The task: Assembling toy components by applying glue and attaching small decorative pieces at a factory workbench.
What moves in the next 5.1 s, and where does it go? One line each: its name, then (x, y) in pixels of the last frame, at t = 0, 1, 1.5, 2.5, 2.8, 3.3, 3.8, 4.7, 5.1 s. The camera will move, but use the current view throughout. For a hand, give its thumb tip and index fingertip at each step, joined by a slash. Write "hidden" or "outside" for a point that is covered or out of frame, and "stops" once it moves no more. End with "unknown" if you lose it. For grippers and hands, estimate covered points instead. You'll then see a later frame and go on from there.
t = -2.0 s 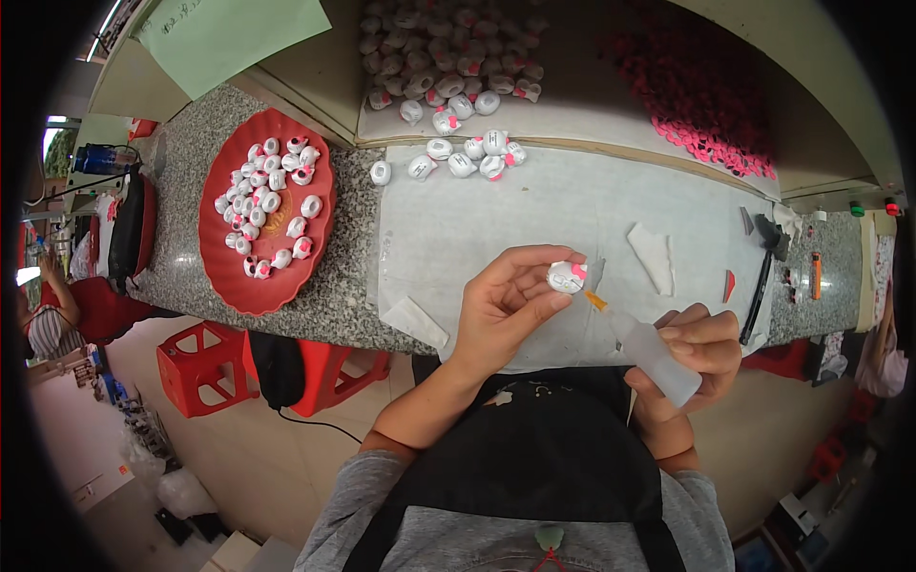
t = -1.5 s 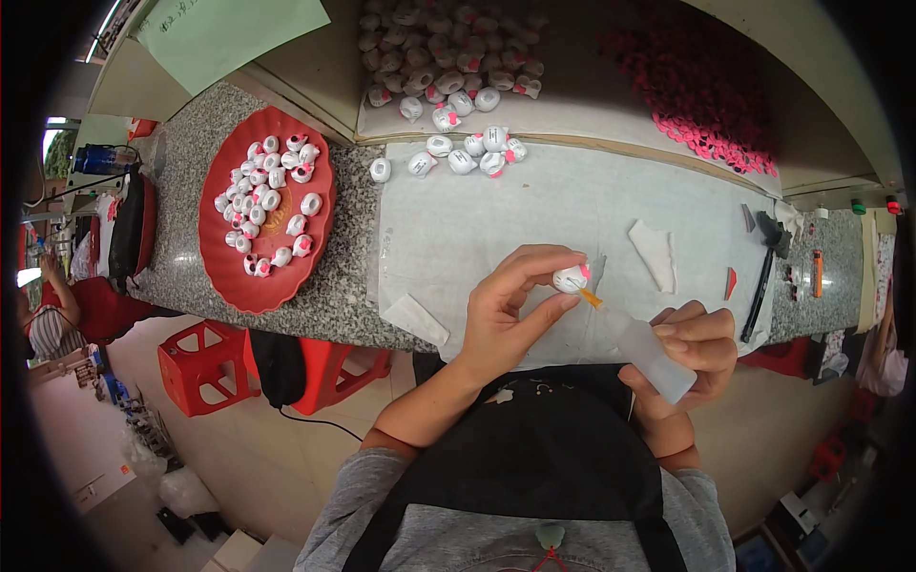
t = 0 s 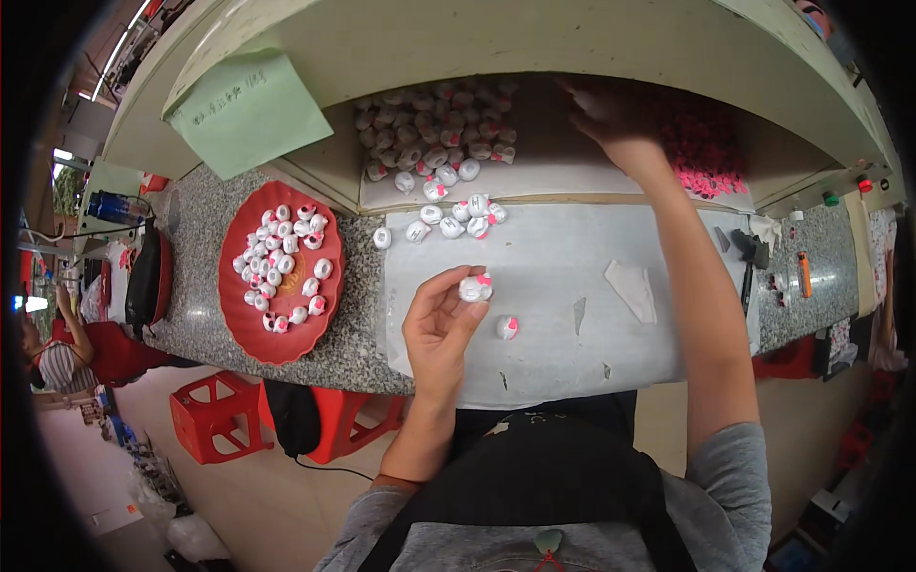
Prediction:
glue bottle with orange needle tip: (593, 103) (623, 333) (607, 334) (615, 335) (615, 339) (609, 330) (609, 343) (715, 370) (722, 363)
white toy head with pink bow: (475, 287) (557, 321) (559, 333) (567, 336) (563, 334) (562, 326) (561, 347) (471, 316) (438, 304)
tiny pink toy sunglasses: hidden (559, 331) (562, 342) (565, 344) (563, 342) (560, 335) (564, 355) hidden hidden
left hand: (486, 304)/(465, 264) (558, 341)/(556, 307) (549, 352)/(554, 324) (555, 350)/(561, 324) (554, 350)/(558, 318) (552, 345)/(556, 313) (554, 366)/(554, 335) (683, 292)/(692, 276) (741, 255)/(730, 253)
right hand: (576, 114)/(569, 86) (575, 334)/(586, 320) (562, 352)/(564, 314) (570, 353)/(575, 324) (569, 349)/(566, 315) (568, 342)/(571, 316) (569, 357)/(567, 333) (730, 352)/(719, 336) (737, 347)/(725, 330)

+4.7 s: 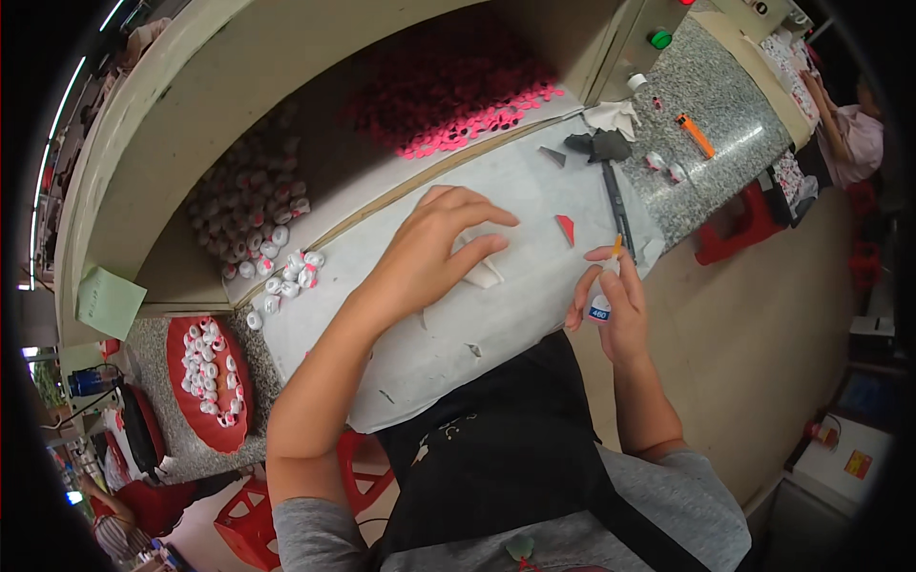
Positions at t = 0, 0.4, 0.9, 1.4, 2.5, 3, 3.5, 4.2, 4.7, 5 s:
glue bottle with orange needle tip: (603, 296) (611, 284) (576, 267) (549, 289) (569, 306) (610, 295) (605, 289) (540, 273) (432, 280) (449, 277)
white toy head with pink bow: (329, 358) (310, 358) stops
white toy head with pink bow: (255, 320) (255, 320) (255, 320) (255, 320) (255, 320) (255, 320) (255, 320) (246, 317) (336, 326) (345, 321)
dark gray cloth scrap: (601, 144) (607, 145) (584, 185) (556, 208) (580, 229) (598, 112) (570, 140) stops
left hand: (496, 242)/(504, 219) (588, 158)/(578, 163) (559, 198)/(557, 200) (526, 232)/(530, 226) (554, 237)/(555, 240) (582, 97)/(584, 99) (451, 174)/(446, 145) (254, 325)/(246, 310) (341, 337)/(334, 314) (356, 340)/(350, 313)
right hand: (608, 270)/(591, 258) (618, 258)/(598, 247) (572, 243)/(559, 225) (544, 253)/(529, 253) (568, 258)/(549, 281) (615, 248)/(595, 269) (617, 242)/(595, 254) (534, 284)/(537, 253) (438, 296)/(429, 257) (447, 283)/(467, 241)

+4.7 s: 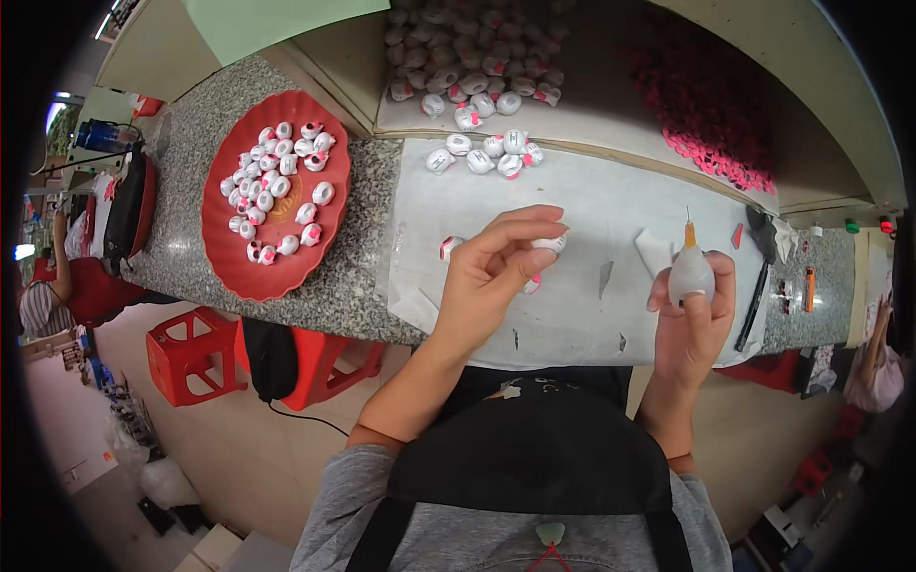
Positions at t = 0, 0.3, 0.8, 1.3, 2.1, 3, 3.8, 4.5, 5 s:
glue bottle with orange needle tip: (690, 276) (710, 286) (664, 357) (655, 359) (658, 357) (650, 359) (697, 212) (693, 181) (655, 282)
white toy head with pink bow: (550, 242) (561, 244) (570, 257) (570, 261) (572, 264) (577, 269) (525, 234) (535, 234) (578, 263)
tiny pink toy sunglasses: hidden hidden hidden hidden hidden hidden hidden (654, 160) (586, 283)
left hand: (547, 257)/(555, 229) (562, 270)/(572, 240) (570, 282)/(562, 229) (571, 285)/(562, 232) (574, 287)/(567, 238) (578, 294)/(578, 250) (533, 263)/(517, 217) (539, 258)/(523, 212) (571, 282)/(577, 246)
right hand: (692, 293)/(697, 255) (725, 296)/(730, 268) (620, 375)/(684, 349) (611, 375)/(674, 351) (626, 369)/(681, 346) (612, 370)/(668, 351) (681, 224)/(696, 197) (663, 179)/(663, 168) (607, 288)/(611, 279)

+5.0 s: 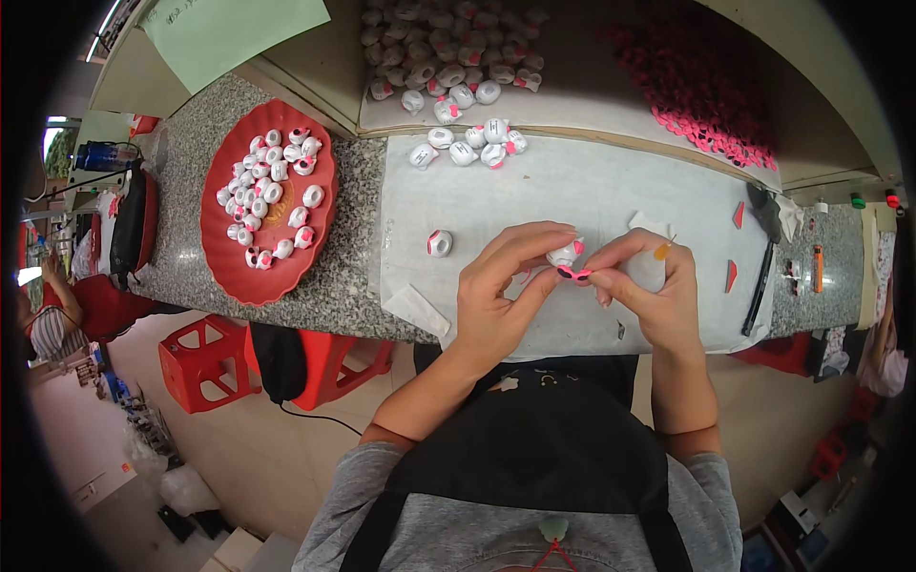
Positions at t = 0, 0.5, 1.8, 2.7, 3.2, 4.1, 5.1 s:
glue bottle with orange needle tip: (646, 269) (633, 277) (621, 281) (688, 266) (614, 323) (651, 297) (648, 271)
white toy head with pink bow: (565, 253) (563, 264) (570, 270) (558, 255) (585, 258) (580, 266) (462, 235)
tiny pink toy sunglasses: (572, 273) (563, 276) (570, 282) (567, 267) (573, 270) (586, 277) (466, 232)
folded white tissue: (651, 226) (651, 226) (651, 226) (652, 241) (560, 269) (646, 225) (646, 225)
left hand: (558, 273)/(561, 235) (560, 288)/(557, 245) (561, 293)/(563, 255) (549, 274)/(550, 237) (558, 282)/(555, 245) (567, 284)/(564, 246) (432, 171)/(429, 149)
right hand: (595, 277)/(599, 268) (586, 283)/(600, 248) (574, 290)/(575, 254) (666, 259)/(672, 251) (575, 285)/(590, 271) (618, 292)/(628, 250) (644, 282)/(648, 245)

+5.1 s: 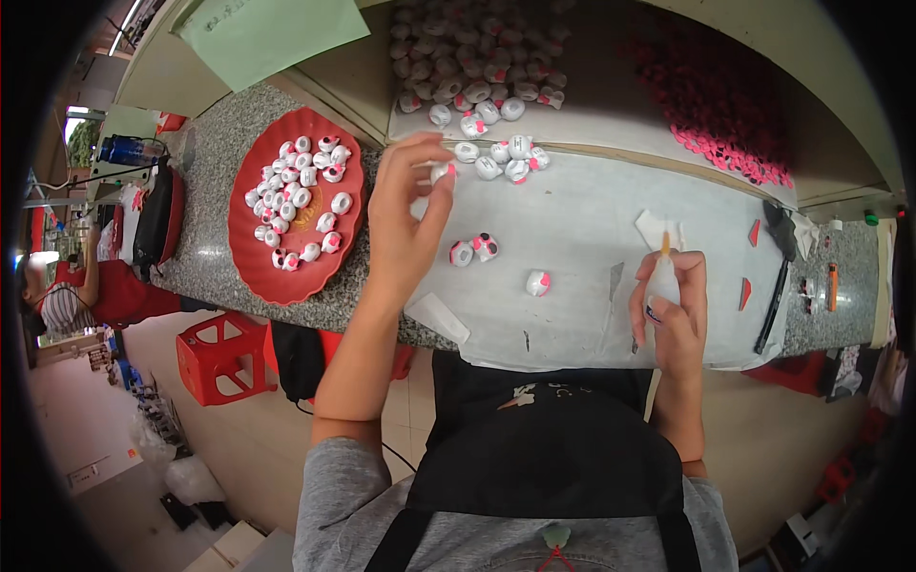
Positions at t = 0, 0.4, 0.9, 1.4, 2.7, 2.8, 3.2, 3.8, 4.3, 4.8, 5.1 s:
glue bottle with orange needle tip: (663, 287) (731, 302) (697, 372) (679, 376) (677, 375) (677, 375) (669, 373) (716, 311) (658, 92) (665, 245) (670, 277)
white toy head with pink bow: (442, 174) (581, 264) (595, 279) (594, 280) (598, 285) (598, 285) (596, 285) (569, 266) (535, 251) (576, 261) (594, 277)
tiny pink toy sunglasses: hidden hidden hidden hidden hidden hidden hidden hidden hidden (616, 242) (621, 270)
left hand: (457, 184)/(455, 163) (555, 246)/(580, 245) (593, 306)/(584, 251) (591, 306)/(585, 255) (598, 311)/(594, 262) (597, 312)/(595, 265) (594, 310)/(596, 268) (570, 289)/(560, 243) (544, 277)/(527, 228) (576, 285)/(566, 235) (593, 305)/(589, 256)
right hand: (658, 298)/(663, 262) (723, 321)/(738, 284) (662, 397)/(715, 356) (632, 397)/(695, 362) (638, 390)/(697, 364) (637, 388)/(697, 363) (626, 389)/(685, 362) (690, 313)/(731, 292) (659, 105)/(664, 86) (625, 245)/(629, 236) (626, 280)/(633, 271)

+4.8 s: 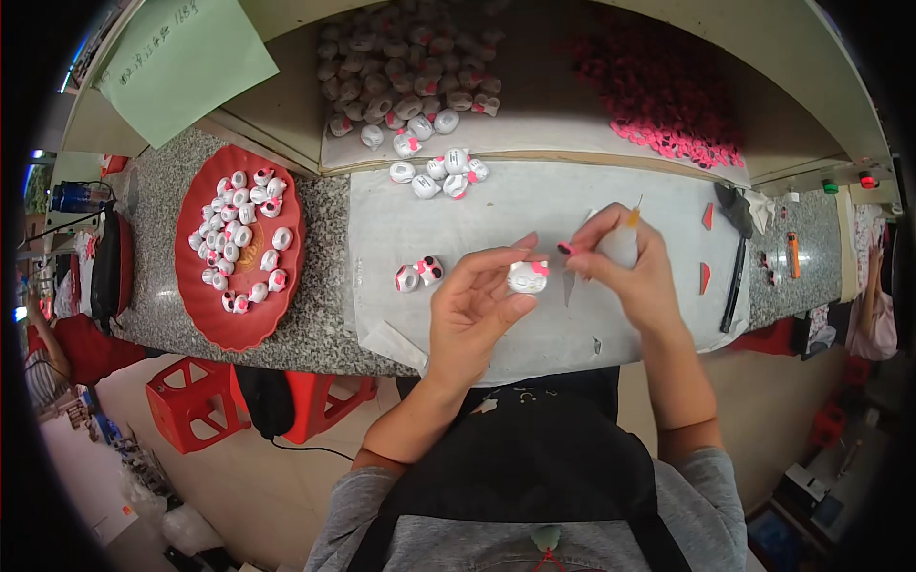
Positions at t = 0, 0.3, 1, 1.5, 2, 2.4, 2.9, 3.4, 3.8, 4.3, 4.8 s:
glue bottle with orange needle tip: (620, 246) (627, 278) (620, 303) (598, 317) (603, 315) (602, 313) (603, 314) (606, 314) (615, 289) (636, 276) (661, 317)
white toy head with pink bow: (528, 276) (545, 286) (548, 290) (549, 307) (558, 318) (558, 317) (558, 311) (563, 314) (504, 269) (504, 269) hidden
white toy head with pink bow: (402, 172) (402, 172) (402, 172) (402, 172) (402, 172) (402, 172) (402, 172) (402, 172) (402, 172) (418, 214) (520, 277)
tiny pink toy sunglasses: (568, 249) (576, 277) (558, 308) (551, 321) (558, 330) (558, 328) (557, 325) hidden hidden hidden hidden
left hand: (531, 300)/(515, 250) (551, 317)/(541, 268) (546, 315)/(548, 280) (544, 334)/(545, 292) (552, 333)/(560, 304) (551, 331)/(559, 303) (545, 330)/(555, 295) (551, 334)/(558, 301) (467, 257)/(478, 230) (436, 230)/(419, 204) (514, 292)/(511, 259)
right hand: (577, 252)/(581, 241) (582, 286)/(588, 276) (573, 312)/(584, 301) (550, 344)/(560, 283) (554, 341)/(565, 302) (554, 342)/(568, 299) (562, 329)/(563, 293) (563, 331)/(564, 298) (581, 294)/(590, 235) (633, 294)/(633, 241) (648, 340)/(680, 301)

